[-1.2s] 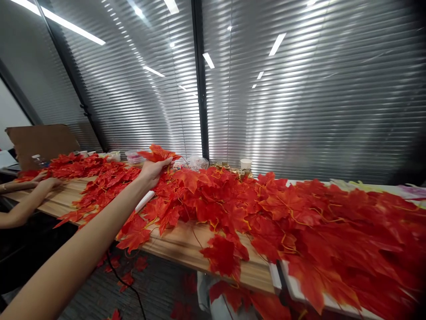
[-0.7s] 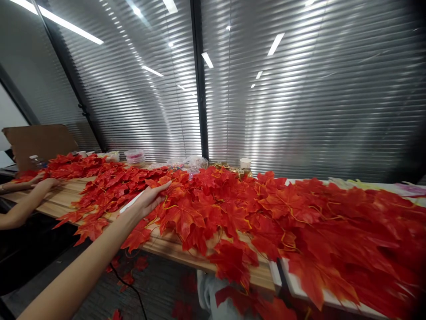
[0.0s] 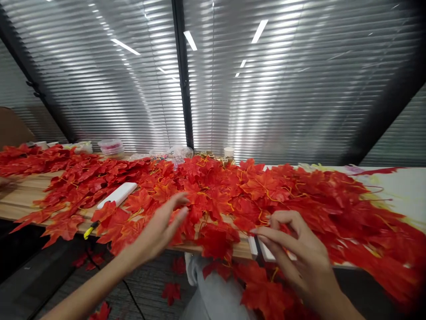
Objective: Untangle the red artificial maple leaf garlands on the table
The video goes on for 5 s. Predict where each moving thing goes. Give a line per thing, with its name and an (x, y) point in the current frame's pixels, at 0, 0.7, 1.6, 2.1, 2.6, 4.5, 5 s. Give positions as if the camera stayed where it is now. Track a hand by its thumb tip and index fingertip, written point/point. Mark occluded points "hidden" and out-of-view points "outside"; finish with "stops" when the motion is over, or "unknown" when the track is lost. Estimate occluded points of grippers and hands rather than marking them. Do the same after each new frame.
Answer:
left hand: (182, 211)/(184, 197) (169, 200)/(169, 206) (177, 184)/(181, 178) (173, 188)/(178, 178) (185, 190)/(195, 182) unknown
right hand: (269, 236)/(256, 235) (286, 144)/(281, 147) (271, 108)/(268, 109) (228, 170)/(224, 168) (224, 190)/(220, 189) (222, 193)/(219, 192) (222, 192)/(217, 192)

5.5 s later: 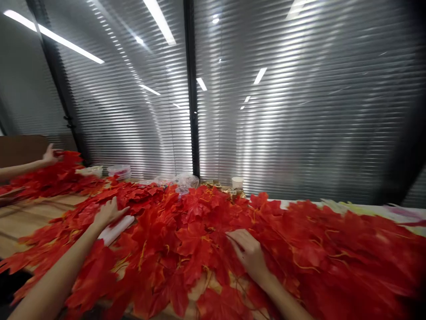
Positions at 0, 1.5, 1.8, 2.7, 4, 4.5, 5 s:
red maple leaf with yellow stem: hidden (197, 191) (200, 244) (229, 258) (232, 259) stops
right hand: (232, 238)/(225, 236) (236, 232)/(230, 227) (237, 231)/(232, 230) (237, 227)/(237, 227) (238, 228)/(238, 227) (236, 230)/(237, 230) (236, 231)/(237, 232)

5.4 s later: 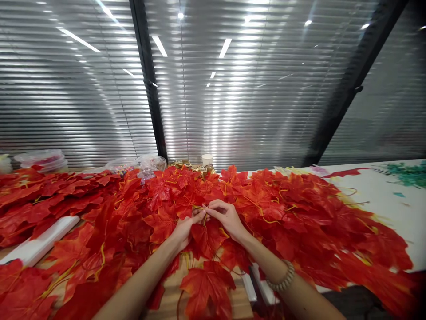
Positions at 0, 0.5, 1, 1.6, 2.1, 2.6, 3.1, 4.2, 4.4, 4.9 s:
red maple leaf with yellow stem: (207, 237) (206, 237) (206, 236) (201, 230) (200, 230) (197, 231) (197, 230) (192, 227) stops
left hand: (208, 212)/(207, 212) (207, 211)/(206, 210) (207, 210)/(206, 210) (202, 205)/(200, 204) (199, 202)/(198, 202) (199, 201)/(197, 203) (198, 201)/(197, 203) (196, 199)/(191, 198) stops

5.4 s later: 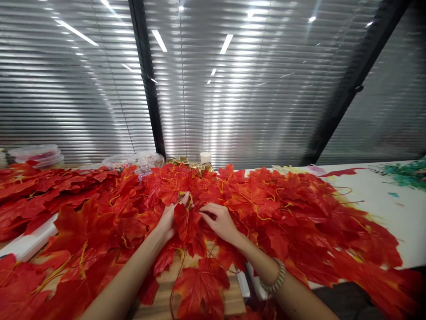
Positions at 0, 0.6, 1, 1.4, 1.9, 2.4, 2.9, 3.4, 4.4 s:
left hand: (191, 198)/(188, 195) (192, 198)/(189, 196) (192, 198)/(189, 197) (193, 198)/(190, 197) (194, 198)/(192, 200) stops

